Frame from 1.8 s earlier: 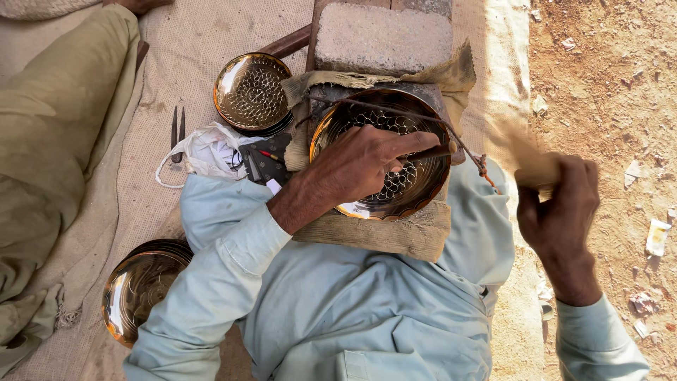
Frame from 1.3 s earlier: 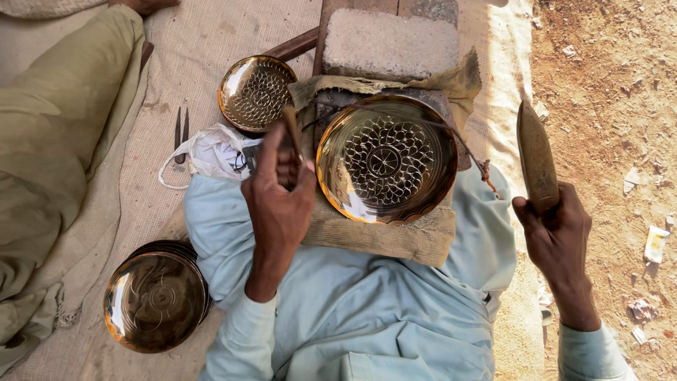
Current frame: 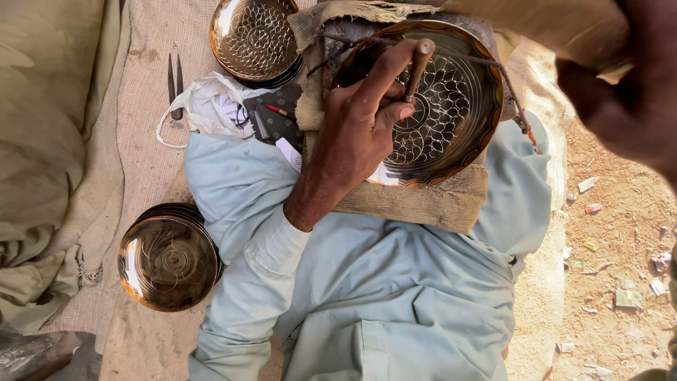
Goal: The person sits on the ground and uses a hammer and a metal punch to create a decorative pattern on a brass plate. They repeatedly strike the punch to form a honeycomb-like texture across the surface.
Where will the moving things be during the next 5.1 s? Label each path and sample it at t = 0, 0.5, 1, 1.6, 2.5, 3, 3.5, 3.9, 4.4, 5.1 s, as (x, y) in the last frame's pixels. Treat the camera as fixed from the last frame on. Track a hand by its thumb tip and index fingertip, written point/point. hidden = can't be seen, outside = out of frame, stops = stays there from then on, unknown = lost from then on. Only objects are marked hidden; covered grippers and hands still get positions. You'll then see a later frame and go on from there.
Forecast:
flat wooden mallet stick: (555, 23) (424, 37) (472, 37) (577, 18) (568, 123) (558, 128) (561, 97) (567, 86) (527, 41) (459, 29)
punch with brown handle and red tip: (417, 72) (384, 86) (391, 87) (409, 73) (458, 99) (369, 58) (329, 3) (415, 66) (420, 74) (377, 84)
left hand: (407, 109)/(409, 51) (401, 101)/(368, 52) (401, 107)/(377, 59) (415, 104)/(404, 38) (429, 119)/(477, 76) (377, 88)/(375, 31) (328, 47)/outside (406, 100)/(423, 29) (402, 106)/(421, 43) (390, 102)/(364, 54)
right hand: (589, 67)/(584, 40) (549, 51)/(526, 14) (586, 52)/(579, 16) (613, 72)/(640, 65) (565, 145)/(588, 145) (540, 162)/(566, 161) (520, 161)/(554, 149) (540, 141)/(582, 108) (588, 92)/(619, 55) (575, 18)/outside

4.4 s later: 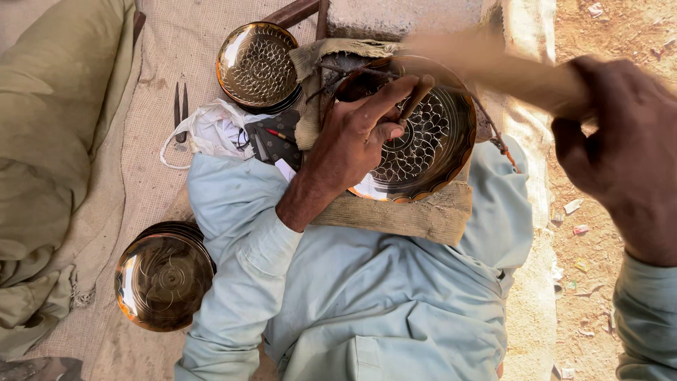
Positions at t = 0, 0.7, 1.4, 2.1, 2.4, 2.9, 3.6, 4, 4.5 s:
flat wooden mallet stick: (508, 74) (446, 64) (514, 59) (580, 130) (518, 147) (525, 162) (532, 136) (545, 109) (584, 37)
punch with brown handle and red tip: (414, 102) (375, 110) (395, 101) (441, 113) (441, 121) (439, 121) (335, 43) (415, 103) (408, 94)
left hand: (398, 129)/(413, 75) (387, 126)/(364, 84) (399, 125)/(392, 73) (414, 134)/(451, 91) (414, 138)/(458, 98) (408, 127)/(443, 97) (337, 82)/(326, 32) (402, 131)/(420, 74) (400, 126)/(408, 71)
right hand: (564, 118)/(587, 87) (543, 56)/(542, 31) (556, 88)/(592, 47) (548, 156)/(588, 147) (529, 182)/(558, 174) (518, 200)/(546, 190) (511, 182)/(544, 166) (548, 152)/(583, 126) (563, 94)/(606, 55)

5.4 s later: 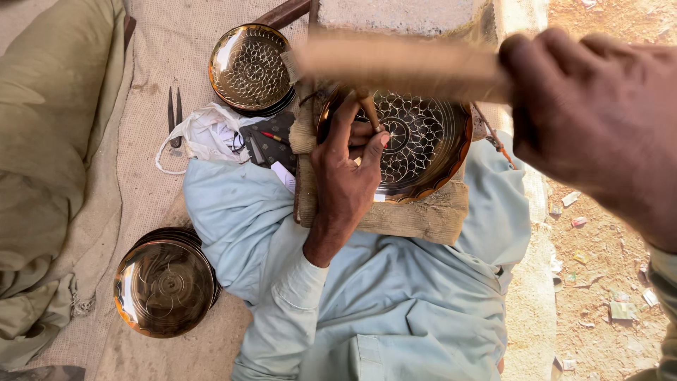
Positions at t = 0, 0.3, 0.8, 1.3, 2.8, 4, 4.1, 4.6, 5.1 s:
flat wooden mallet stick: (418, 66) (491, 57) (495, 97) (545, 136) (511, 111) (493, 7) (439, 57) (371, 79) (401, 68)
punch with brown handle and red tip: (370, 112) (403, 105) (418, 112) (440, 122) (325, 103) (400, 94) (389, 100) (361, 120) (363, 111)
left hand: (388, 134)/(364, 95) (402, 134)/(399, 79) (403, 134)/(420, 83) (417, 143)/(455, 97) (351, 127)/(323, 79) (393, 126)/(395, 66) (389, 126)/(382, 68) (378, 130)/(343, 96) (385, 126)/(349, 83)
right hand: (525, 98)/(525, 66) (542, 97)/(567, 81) (565, 130)/(576, 118) (526, 164)/(555, 155) (502, 163)/(530, 128) (521, 80)/(553, 38) (535, 70)/(548, 49) (473, 70)/(481, 32) (505, 77)/(521, 45)

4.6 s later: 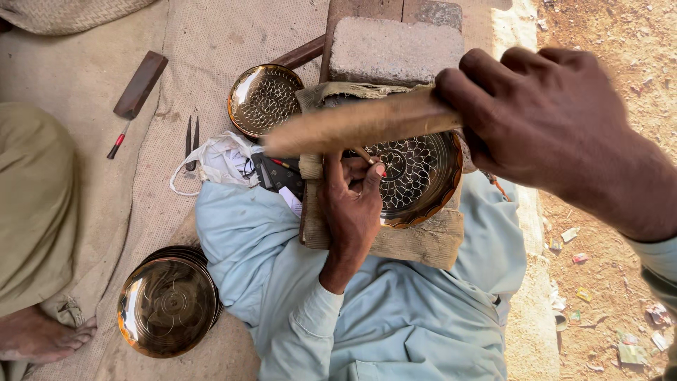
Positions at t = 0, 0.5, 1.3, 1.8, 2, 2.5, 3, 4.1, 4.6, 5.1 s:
flat wooden mallet stick: (376, 122) (401, 115) (507, 114) (515, 166) (535, 160) (519, 158) (512, 136) (376, 91) (416, 125) (440, 120)
punch with brown handle and red tip: (365, 157) (367, 149) (417, 142) (433, 153) (432, 154) (316, 155) (392, 137) (358, 145) (374, 155) (387, 149)
left hand: (380, 166)/(350, 137) (387, 163)/(356, 125) (399, 164)/(418, 119) (409, 167)/(444, 133) (404, 164)/(443, 132) (327, 180)/(309, 140) (397, 163)/(396, 109) (377, 165)/(346, 131) (385, 163)/(369, 135) (394, 161)/(383, 118)
right hand: (459, 118)/(464, 89) (486, 124)/(497, 100) (508, 156)/(538, 130) (505, 194)/(531, 173) (507, 188)/(538, 178) (501, 202)/(525, 190) (505, 185)/(534, 164) (479, 112)/(473, 74) (500, 130)/(504, 105) (519, 128)/(531, 116)

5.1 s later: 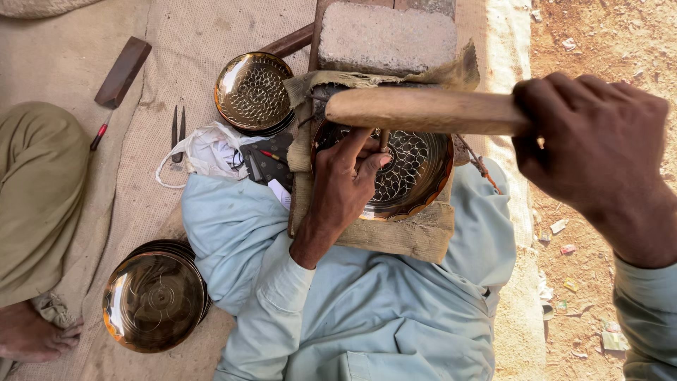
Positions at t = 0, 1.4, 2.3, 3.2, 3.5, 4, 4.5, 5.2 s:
flat wooden mallet stick: (439, 111) (529, 159) (482, 110) (397, 103) (366, 106) (378, 85) (494, 58) (529, 135)
punch with brown handle and red tip: (384, 141) (298, 152) (389, 132) (364, 143) (357, 148) (360, 140) (384, 128) (423, 142)
left hand: (391, 154)/(382, 109) (307, 176)/(283, 139) (384, 156)/(388, 103) (378, 154)/(354, 125) (375, 158)/(342, 129) (377, 159)/(353, 126) (391, 153)/(382, 106) (403, 162)/(432, 118)
right hand: (520, 121)/(533, 109) (507, 201)/(529, 192) (516, 148)/(532, 118) (479, 88)/(473, 62) (450, 101)/(438, 63) (469, 104)/(470, 66) (502, 109)/(527, 95) (502, 179)/(528, 173)

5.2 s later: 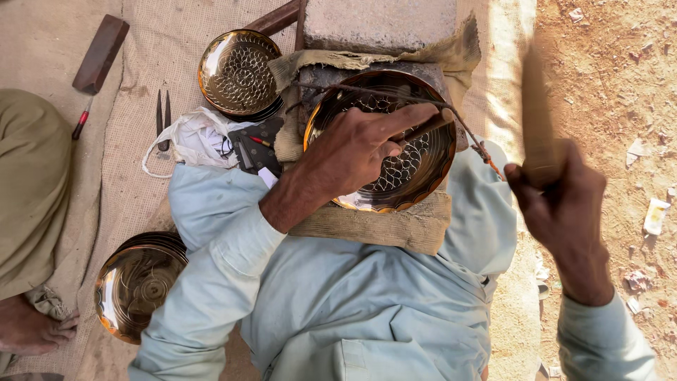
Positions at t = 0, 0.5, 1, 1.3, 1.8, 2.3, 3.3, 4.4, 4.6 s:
flat wooden mallet stick: (540, 119) (502, 152) (506, 169) (538, 189) (463, 110) (501, 67) (558, 82) (478, 233) (462, 238)
punch with brown handle and red tip: (423, 128) (423, 136) (418, 132) (228, 109) (289, 128) (276, 124) (301, 109) (251, 123) (254, 120)
large patterned brass plate: (380, 142) (380, 142) (380, 142) (380, 142) (373, 155) (374, 156) (369, 171) (367, 178) (367, 178)
thin brown cord with orange knotted end: (436, 103) (436, 103) (436, 103) (436, 103) hidden hidden (434, 135) (423, 143) (423, 143)
left hand: (402, 150)/(434, 102) (407, 156)/(444, 110) (400, 148)/(433, 106) (257, 136)/(222, 83) (298, 161)/(278, 115) (290, 153)/(275, 103) (299, 142)/(298, 81) (266, 148)/(255, 95) (270, 147)/(259, 90)
right hand: (508, 166)/(536, 160) (518, 192)/(540, 177) (500, 207)/(524, 190) (488, 229)/(501, 218) (439, 169)/(460, 156) (455, 140)/(471, 124) (505, 145)/(525, 122) (534, 293)/(513, 231) (523, 292)/(507, 230)

